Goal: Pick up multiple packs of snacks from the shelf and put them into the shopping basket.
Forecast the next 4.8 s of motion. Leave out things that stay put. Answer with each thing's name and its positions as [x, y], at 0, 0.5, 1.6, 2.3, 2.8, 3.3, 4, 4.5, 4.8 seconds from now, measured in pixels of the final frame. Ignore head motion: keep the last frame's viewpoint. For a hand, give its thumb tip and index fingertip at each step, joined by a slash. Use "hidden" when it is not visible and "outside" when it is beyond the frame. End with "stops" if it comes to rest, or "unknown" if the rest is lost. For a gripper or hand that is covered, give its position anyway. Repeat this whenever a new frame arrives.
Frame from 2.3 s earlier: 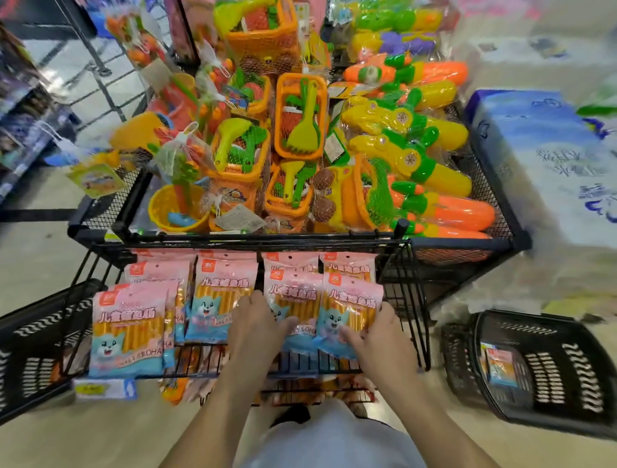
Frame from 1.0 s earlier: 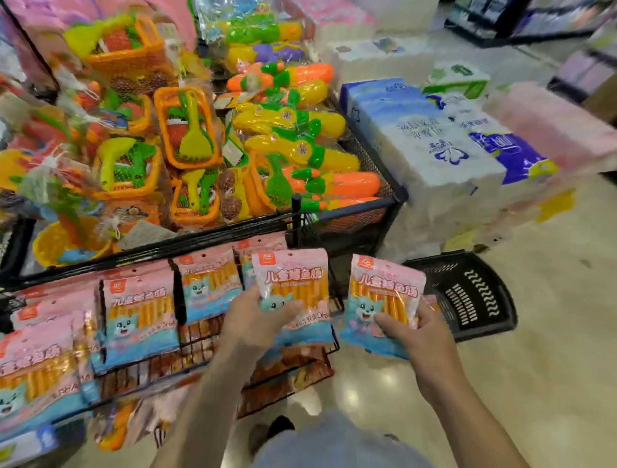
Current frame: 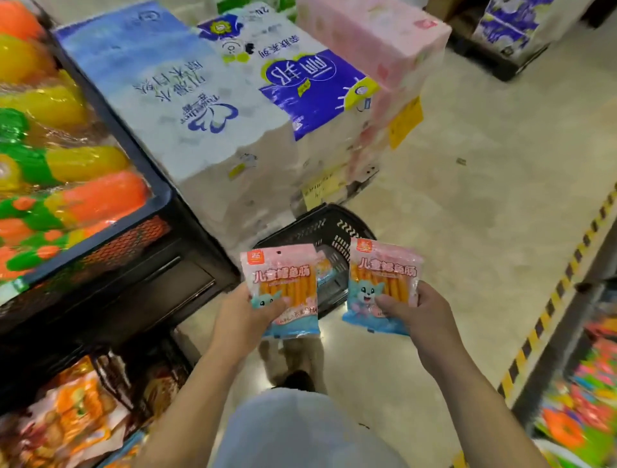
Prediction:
pink and blue fish sausage pack: [282, 290] [301, 259] [295, 284] [298, 285] [298, 285] [298, 285] [298, 285] hidden hidden
pink and blue fish sausage pack: [382, 287] [359, 253] [319, 269] [319, 273] [319, 273] [319, 273] [319, 273] hidden hidden
left hand: [289, 295]/[283, 285] [310, 249]/[305, 242] [302, 279]/[296, 279] [300, 277]/[293, 277] [308, 243]/[293, 234] [297, 239]/[272, 228] [288, 384]/[238, 395] outside outside
right hand: [375, 297]/[384, 286] [354, 241]/[358, 229] [318, 269]/[318, 263] [326, 265]/[329, 255] [362, 234]/[365, 219] [367, 221]/[363, 199] [311, 287]/[280, 255] outside outside

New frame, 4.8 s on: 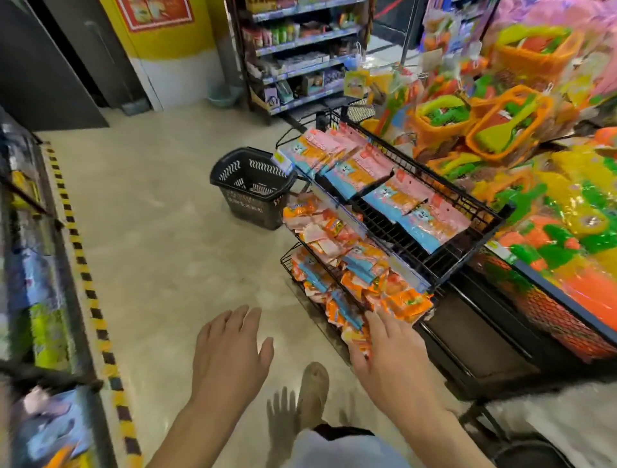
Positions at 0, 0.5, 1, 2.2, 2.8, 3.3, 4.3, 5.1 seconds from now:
pink and blue fish sausage pack: [308, 151] [308, 151] [308, 151] [314, 148] [335, 151] [416, 270] outside outside
pink and blue fish sausage pack: [355, 174] [355, 174] [355, 174] [358, 179] [381, 206] [467, 381] outside outside
left hand: [261, 361]/[249, 330] [261, 207]/[252, 206] [299, 141]/[299, 136] [316, 143]/[312, 136] [339, 140]/[328, 132] [426, 266]/[423, 260] outside outside
right hand: [351, 356]/[372, 329] [323, 188]/[340, 177] [323, 173]/[346, 172] [346, 159]/[370, 171] [361, 182]/[375, 187] [448, 347]/[473, 356] outside outside

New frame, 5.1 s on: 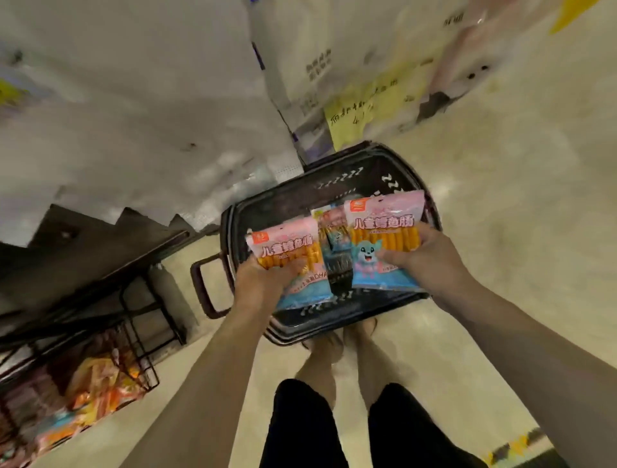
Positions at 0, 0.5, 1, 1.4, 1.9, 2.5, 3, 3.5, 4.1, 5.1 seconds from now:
pink and blue fish sausage pack: [289, 262] [308, 242] [313, 241] [312, 239] [307, 251] stops
pink and blue fish sausage pack: [387, 241] [349, 229] [344, 229] [342, 227] [345, 235] stops
left hand: [304, 258]/[293, 255] [317, 242]/[309, 239] [318, 238]/[305, 237] [312, 247]/[295, 243] [290, 309]/[268, 278] outside unknown
right hand: [373, 253]/[383, 236] [344, 237]/[345, 228] [338, 238]/[345, 225] [341, 240]/[356, 226] [375, 300]/[393, 258] outside/[479, 360] unknown

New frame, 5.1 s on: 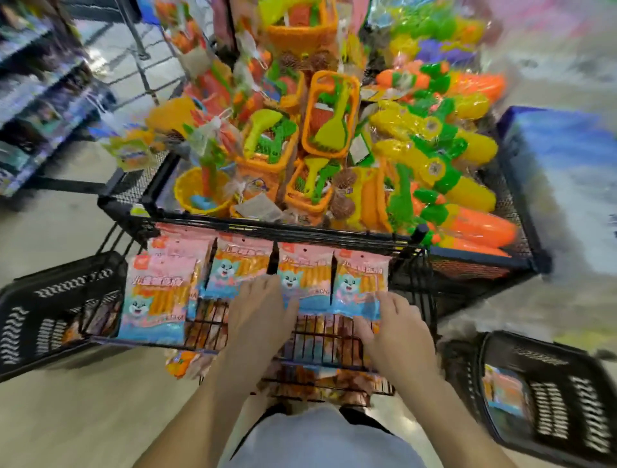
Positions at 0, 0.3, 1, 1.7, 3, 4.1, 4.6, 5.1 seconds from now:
pink and blue fish sausage pack: [305, 277] [305, 277] [302, 281] [296, 292] outside [532, 386] [486, 383] [482, 381]
pink and blue fish sausage pack: [360, 284] [360, 284] [357, 287] [377, 314] outside [593, 407] [522, 392] [509, 389]
left hand: [298, 292]/[278, 275] [315, 283]/[279, 263] [312, 294]/[277, 280] [305, 305]/[292, 293] outside [540, 397]/[531, 385] [493, 391]/[480, 381] [488, 389]/[468, 373]
right hand: [356, 314]/[378, 292] [355, 284]/[389, 278] [346, 297]/[383, 293] [363, 323]/[382, 312] outside [585, 411]/[591, 407] [515, 398]/[520, 392] [506, 394]/[519, 393]

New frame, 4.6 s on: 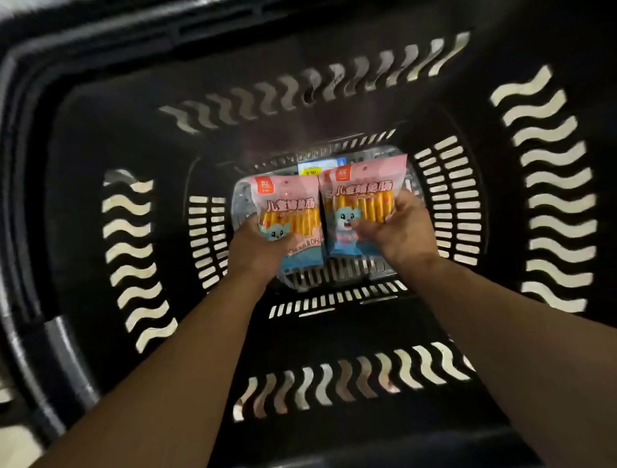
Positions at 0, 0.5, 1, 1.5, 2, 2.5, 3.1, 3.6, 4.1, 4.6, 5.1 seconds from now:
pink and blue fish sausage pack: [288, 220] [290, 215] [281, 236] stops
pink and blue fish sausage pack: [364, 206] [352, 203] [356, 213] stops
left hand: [302, 234]/[278, 221] [304, 227]/[257, 214] [264, 280]/[233, 240] unknown
right hand: [351, 227]/[363, 207] [343, 220]/[379, 197] [378, 260]/[418, 202] unknown

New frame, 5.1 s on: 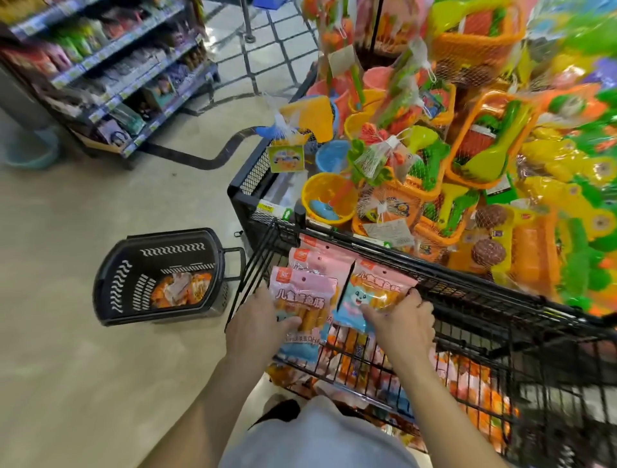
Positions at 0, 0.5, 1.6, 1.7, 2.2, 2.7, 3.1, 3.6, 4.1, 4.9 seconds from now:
pink and blue fish sausage pack: [302, 311] [299, 309] [435, 391] [495, 443] outside outside outside outside outside [564, 463]
pink and blue fish sausage pack: [373, 296] [375, 302] outside outside outside outside outside outside outside outside
left hand: [299, 317]/[276, 303] [298, 314]/[290, 311] [445, 410]/[444, 391] outside/[509, 446] outside outside outside outside outside outside/[557, 451]
right hand: [359, 305]/[411, 297] [367, 307]/[392, 313] outside outside outside outside outside outside outside outside

